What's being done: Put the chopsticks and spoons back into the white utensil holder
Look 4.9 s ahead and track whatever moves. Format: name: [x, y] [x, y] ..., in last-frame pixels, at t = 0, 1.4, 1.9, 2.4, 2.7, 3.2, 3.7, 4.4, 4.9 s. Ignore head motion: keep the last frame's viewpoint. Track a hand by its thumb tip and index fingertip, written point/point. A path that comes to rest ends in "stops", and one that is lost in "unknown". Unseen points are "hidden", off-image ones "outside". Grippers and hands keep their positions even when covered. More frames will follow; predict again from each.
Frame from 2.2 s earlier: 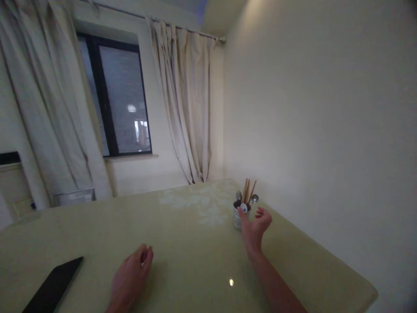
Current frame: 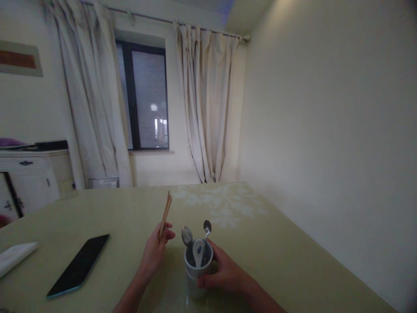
bunch of wooden chopsticks: [165, 217] [182, 240] [173, 245] stops
round-bowled metal spoon: hidden [208, 241] [208, 241] [228, 237] [220, 225] [183, 231] [171, 236] [169, 235] [170, 231]
oval metal spoon: hidden [196, 244] [196, 244] [196, 244] [196, 244] [196, 244] [198, 248] [215, 224] [201, 228]
left hand: [168, 223]/[168, 224] [178, 248]/[181, 236] [179, 236]/[183, 229] [189, 237]/[206, 249] [181, 233]/[200, 242] [173, 244]/[183, 234] [165, 237]/[171, 237] [162, 238]/[169, 236] [178, 236]/[184, 226]

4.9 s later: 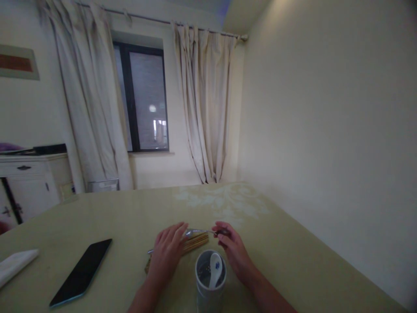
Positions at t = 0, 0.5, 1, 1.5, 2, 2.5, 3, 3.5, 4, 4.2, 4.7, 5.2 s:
oval metal spoon: [207, 231] [168, 231] [167, 239] stops
white ceramic spoon: [215, 270] [215, 270] [212, 269] [223, 230] [203, 242] [161, 233] [161, 236] stops
wooden chopstick: hidden hidden hidden hidden hidden hidden hidden [193, 258] [205, 242] [218, 229] [228, 246] [214, 251]
left hand: [182, 238]/[188, 228] [158, 242]/[169, 231] [165, 235]/[171, 233] [195, 239]/[207, 243] [192, 248]/[199, 244] [152, 236]/[155, 238] [151, 240]/[154, 242] [183, 248]/[184, 250] [200, 247]/[199, 251] [184, 234]/[189, 241] [179, 251]/[181, 254] [195, 245]/[196, 250]
right hand: [217, 235]/[217, 225] [213, 249]/[212, 238] [213, 258]/[212, 249] [231, 223]/[232, 225] [210, 241]/[215, 242] [207, 258]/[205, 239] [207, 259]/[202, 239] [208, 254]/[204, 251] [211, 236]/[210, 237] [228, 221]/[226, 222] [235, 224]/[228, 217] [209, 241]/[208, 249]

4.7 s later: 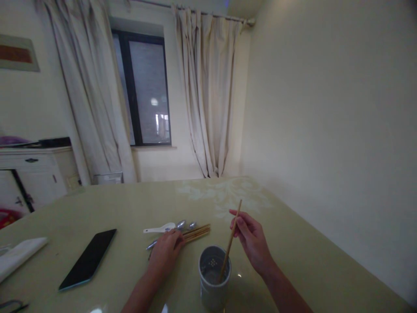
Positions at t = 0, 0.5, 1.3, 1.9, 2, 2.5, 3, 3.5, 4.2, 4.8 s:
wooden chopstick: [231, 239] [216, 244] [216, 244] [216, 244] [216, 244] [216, 244] [215, 243] [217, 243] hidden hidden
wooden chopstick: hidden [201, 234] [241, 222] [219, 244] [219, 244] [219, 244] [220, 243] [220, 244] hidden hidden
wooden chopstick: hidden hidden hidden [201, 232] [207, 237] [252, 216] [222, 242] [223, 244] [223, 243] hidden
wooden chopstick: hidden hidden hidden hidden hidden hidden hidden hidden [187, 234] [197, 232]
left hand: [181, 242]/[183, 244] [197, 236]/[198, 241] [182, 240]/[184, 242] [196, 236]/[196, 241] [202, 239]/[202, 243] [202, 234]/[207, 237] [218, 247]/[218, 249] [217, 247]/[219, 248] [183, 241]/[185, 241] [194, 235]/[194, 238]
right hand: [237, 217]/[231, 211] [211, 233]/[210, 241] [249, 209]/[246, 209] [215, 227]/[215, 236] [211, 231]/[211, 235] [262, 204]/[257, 203] [217, 239]/[216, 235] [214, 238]/[218, 246] [215, 235]/[219, 245] [223, 221]/[216, 239]

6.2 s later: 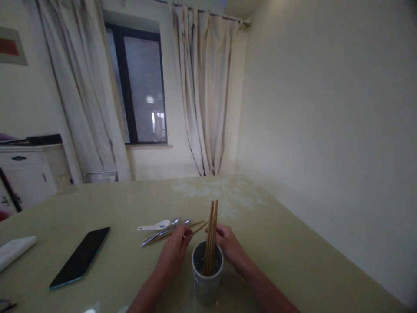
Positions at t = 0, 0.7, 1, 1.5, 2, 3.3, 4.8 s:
wooden chopstick: [192, 236] [245, 209] [224, 228] [221, 240] [222, 237] [217, 238] hidden
wooden chopstick: [189, 226] [189, 226] [180, 231] [192, 223] [193, 220] [242, 207] [213, 227]
left hand: [191, 234]/[192, 237] [172, 235]/[176, 232] [174, 235]/[176, 236] [190, 229]/[191, 229] [192, 227]/[191, 229] [193, 227]/[199, 223] [206, 237]/[212, 235]
right hand: [208, 226]/[209, 236] [252, 201]/[250, 202] [230, 213]/[226, 214] [221, 219]/[218, 229] [224, 219]/[224, 229] [245, 203]/[244, 201] [213, 228]/[210, 232]

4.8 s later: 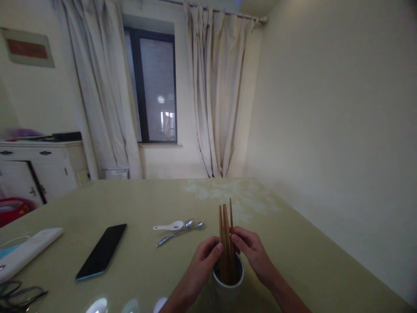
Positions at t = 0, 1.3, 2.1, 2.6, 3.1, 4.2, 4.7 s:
round-bowled metal spoon: [182, 233] [202, 233] [241, 242] [225, 253] stops
oval metal spoon: [176, 232] [176, 232] [176, 232] [176, 232] [193, 241] [215, 239] [261, 228]
left hand: [223, 244]/[228, 242] [194, 235]/[197, 236] [216, 240]/[224, 241] [216, 239]/[220, 242] [181, 241]/[186, 237] [208, 238]/[210, 241] [217, 239]/[222, 242]

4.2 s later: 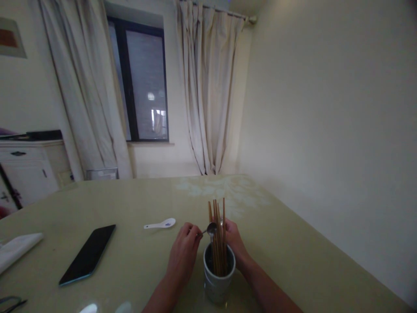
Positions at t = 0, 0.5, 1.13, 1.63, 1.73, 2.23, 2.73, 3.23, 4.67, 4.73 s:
white utensil holder: [219, 276] [219, 276] [219, 276] [219, 276] [219, 276] [219, 276] [219, 276] [219, 276] [231, 233] [236, 227]
bunch of wooden chopsticks: [218, 238] [218, 238] [218, 238] [218, 238] [218, 238] [218, 238] [218, 238] [218, 238] [228, 198] [233, 196]
round-bowled metal spoon: [213, 241] [213, 241] [213, 241] [213, 241] [213, 241] [220, 247] [226, 243] [230, 259] [230, 212] [236, 208]
oval metal spoon: [206, 231] [249, 217] [208, 238] [208, 238] [208, 238] [208, 238] [208, 238] hidden [223, 206] [228, 201]
white ceramic spoon: [161, 224] [161, 224] [163, 224] [197, 231] [199, 225] [197, 219] [174, 217] [212, 234] [226, 221] [232, 215]
left hand: [200, 232]/[202, 235] [209, 232]/[214, 234] [158, 229]/[160, 226] [197, 226]/[197, 231] [196, 225]/[196, 229] [199, 225]/[200, 235] [176, 219]/[179, 225] [200, 242]/[206, 235] [204, 239]/[208, 232] [204, 239]/[207, 232]
right hand: [214, 219]/[213, 223] [252, 203]/[248, 201] [235, 213]/[229, 227] [212, 220]/[210, 223] [223, 214]/[219, 219] [221, 233]/[221, 232] [227, 225]/[231, 227] [223, 236]/[216, 231] [226, 240]/[232, 215] [230, 233]/[237, 211]

